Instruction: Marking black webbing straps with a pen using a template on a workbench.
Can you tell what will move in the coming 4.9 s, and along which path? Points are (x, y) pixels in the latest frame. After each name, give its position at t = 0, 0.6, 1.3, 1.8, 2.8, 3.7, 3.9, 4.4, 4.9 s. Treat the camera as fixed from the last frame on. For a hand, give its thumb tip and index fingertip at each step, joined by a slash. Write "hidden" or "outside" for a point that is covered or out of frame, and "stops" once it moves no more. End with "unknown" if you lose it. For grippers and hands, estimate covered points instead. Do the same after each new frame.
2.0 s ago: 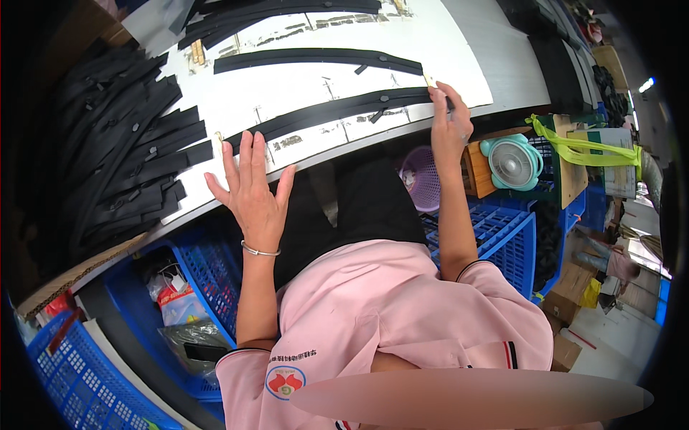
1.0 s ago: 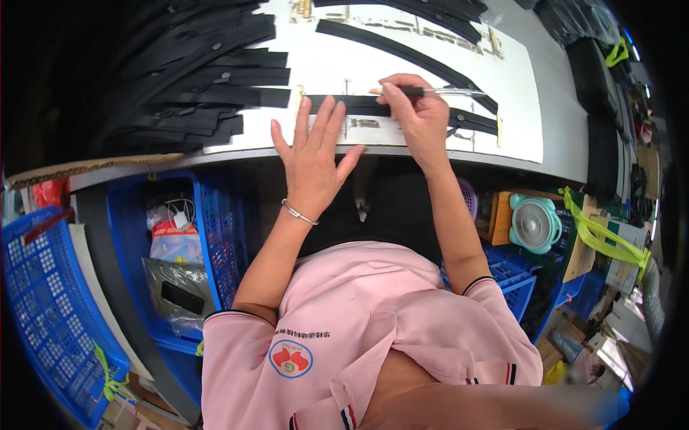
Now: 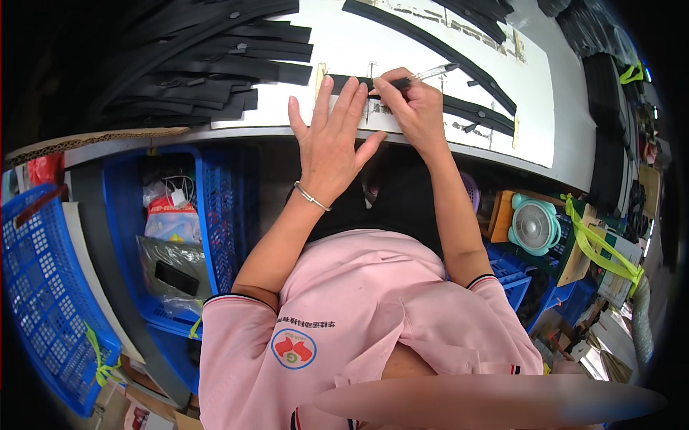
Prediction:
pen with black grip and clear barrel: (415, 78) (461, 93) (478, 94) (475, 96) (523, 118) (514, 117) (512, 116) (530, 132) (530, 127)
black zipper strap: (424, 99) (421, 99) (426, 100) (428, 101) (432, 100) (428, 102) (428, 102) (427, 97) (433, 63)
left hand: (377, 136)/(363, 89) (375, 135)/(360, 91) (391, 134)/(380, 88) (423, 108)/(425, 101) (435, 111)/(436, 103) (475, 119)/(478, 114) (476, 119)/(479, 113) (466, 135)/(467, 109) (368, 55)/(382, 33)
right hand: (379, 82)/(379, 87) (423, 88)/(419, 90) (448, 86)/(446, 91) (449, 92)/(445, 97) (503, 107)/(496, 107) (495, 109)/(490, 114) (492, 110)/(488, 117) (512, 120)/(505, 120) (512, 114)/(506, 112)

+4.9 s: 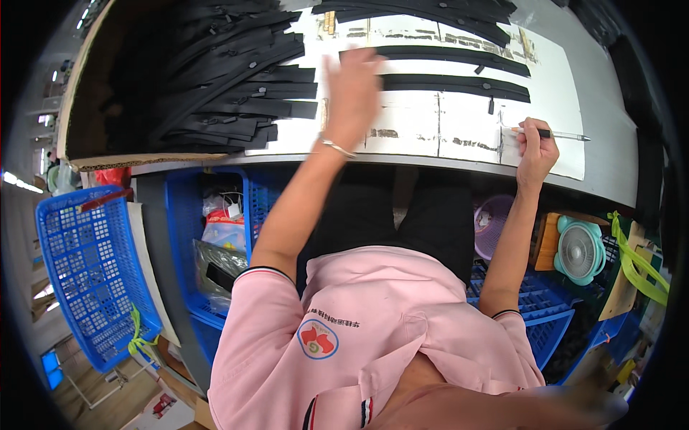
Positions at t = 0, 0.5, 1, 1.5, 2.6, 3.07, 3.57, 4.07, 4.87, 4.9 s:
pen with black grip and clear barrel: (550, 133) (551, 133) (474, 162) (519, 184) (529, 180) (419, 102) (411, 101) (406, 102) (485, 110) (484, 111)
black zipper strap: hidden (237, 102) (382, 115) (434, 122) stops
left hand: (373, 84)/(381, 61) (268, 68)/(268, 64) (425, 133)/(433, 118) (402, 151)/(397, 117) (382, 153)/(361, 115) unknown
right hand: (528, 122)/(522, 121) (526, 119)/(521, 118) (473, 137)/(479, 121) (519, 155)/(525, 144) (521, 149)/(528, 136) (388, 100)/(386, 103) (378, 106)/(384, 111) (375, 114)/(379, 115) (453, 105)/(450, 110) (452, 105)/(449, 110)

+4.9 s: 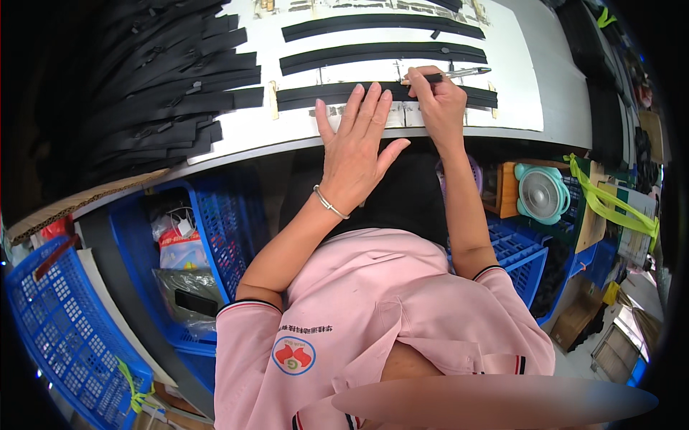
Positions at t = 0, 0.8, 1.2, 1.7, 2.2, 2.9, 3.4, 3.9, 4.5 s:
pen with black grip and clear barrel: (446, 75) (436, 78) (508, 93) (493, 86) (490, 88) (506, 100) (507, 99) (503, 97) (430, 139)
black zipper strap: (389, 91) (390, 90) (383, 91) (385, 91) (383, 93) (382, 92) (387, 46) stops
black zipper strap: hidden hidden hidden hidden hidden hidden hidden (168, 119) (331, 90)
left hand: (399, 145)/(383, 95) (394, 139)/(386, 99) (390, 140)/(382, 100) (452, 103)/(452, 94) (450, 103)/(449, 96) (438, 116)/(440, 90) (344, 86)/(365, 53) (266, 78)/(263, 75) (414, 78)/(425, 63)
right hand: (412, 72)/(408, 77) (406, 82)/(403, 90) (478, 83)/(469, 86) (469, 78)/(463, 83) (467, 81)/(462, 87) (480, 92)/(473, 96) (482, 88)/(476, 87) (479, 85)/(472, 85) (423, 117)/(432, 100)

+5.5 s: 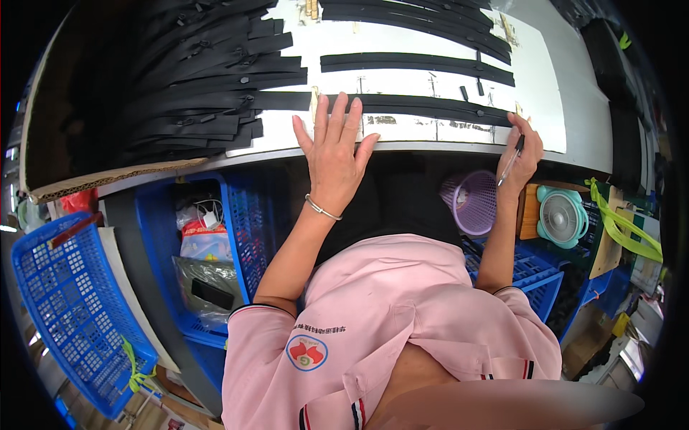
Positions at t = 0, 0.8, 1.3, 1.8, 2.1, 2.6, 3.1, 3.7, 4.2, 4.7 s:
pen with black grip and clear barrel: (512, 157) (409, 85) (407, 93) (446, 91) (479, 94) (471, 94) (467, 97) (504, 135) (486, 153) (528, 132)
black zipper strap: (418, 105) (420, 105) (422, 105) (419, 106) (426, 107) (426, 107) (427, 107) stops
right hand: (510, 127)/(514, 114) (372, 92)/(377, 98) (373, 106)/(375, 108) (411, 94)/(406, 100) (449, 90)/(444, 94) (440, 91)/(438, 96) (439, 101)/(438, 107) (488, 112)/(499, 99) (486, 128)/(499, 114) (507, 110)/(507, 104)

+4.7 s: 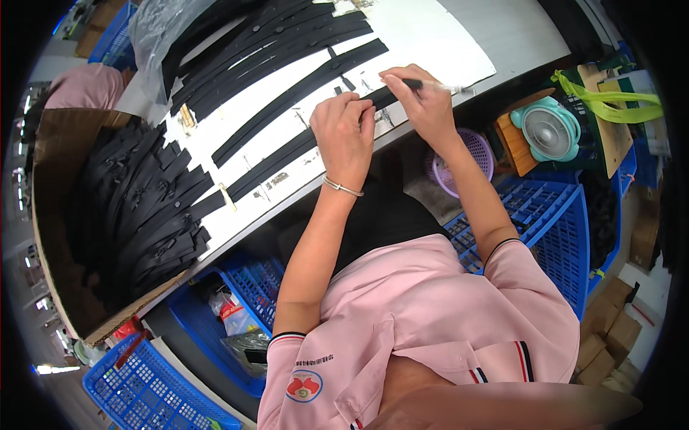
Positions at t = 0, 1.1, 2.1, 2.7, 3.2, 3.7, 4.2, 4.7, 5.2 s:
pen with black grip and clear barrel: (426, 86) (407, 75) (440, 76) (442, 73) (442, 78) (396, 145) (432, 125) (334, 119) (288, 136)
black zipper strap: (296, 94) (296, 94) (280, 55) hidden hidden hidden hidden hidden hidden
black zipper strap: (318, 133) (314, 135) (280, 64) (280, 78) stops
black zipper strap: hidden hidden hidden (175, 224) (229, 194) (287, 157) (309, 138) (302, 142) (299, 145)
left hand: (372, 110)/(368, 105) (372, 109)/(369, 104) (303, 45)/(260, 25) (212, 212)/(205, 189) (269, 156)/(268, 143) (337, 132)/(331, 113) (293, 189)/(257, 172) stops
right hand: (389, 82)/(386, 75) (381, 88)/(386, 95) (406, 78)/(401, 74) (412, 70)/(406, 66) (409, 68)/(398, 60) (376, 131)/(364, 111) (411, 107)/(404, 89) (298, 128)/(290, 122) (262, 156)/(266, 154)

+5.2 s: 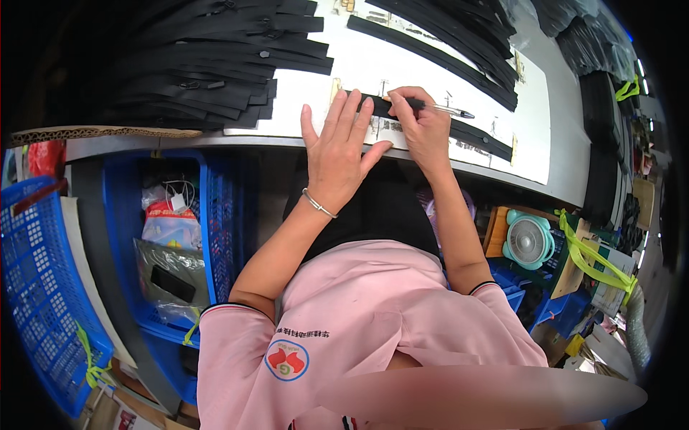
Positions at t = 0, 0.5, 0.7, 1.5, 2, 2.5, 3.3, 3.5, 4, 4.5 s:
pen with black grip and clear barrel: (430, 106) (426, 108) (425, 108) (483, 126) (477, 125) (477, 130) (527, 148) (521, 145) (513, 143) (512, 144)
left hand: (383, 145)/(368, 103) (384, 146)/(369, 104) (385, 145)/(369, 104) (378, 146)/(364, 103) (433, 138)/(437, 118) (432, 131)/(434, 124) (427, 130)/(429, 126) (453, 134)/(456, 130) (475, 145)/(480, 141) (476, 145)/(479, 141)
right hand: (392, 97)/(390, 98) (392, 103)/(389, 105) (389, 105)/(386, 109) (456, 112)/(451, 118) (452, 113)/(450, 119) (450, 122)/(447, 126) (510, 134)/(501, 136) (501, 132)/(493, 133) (495, 130)/(489, 135) (494, 138)/(488, 142)

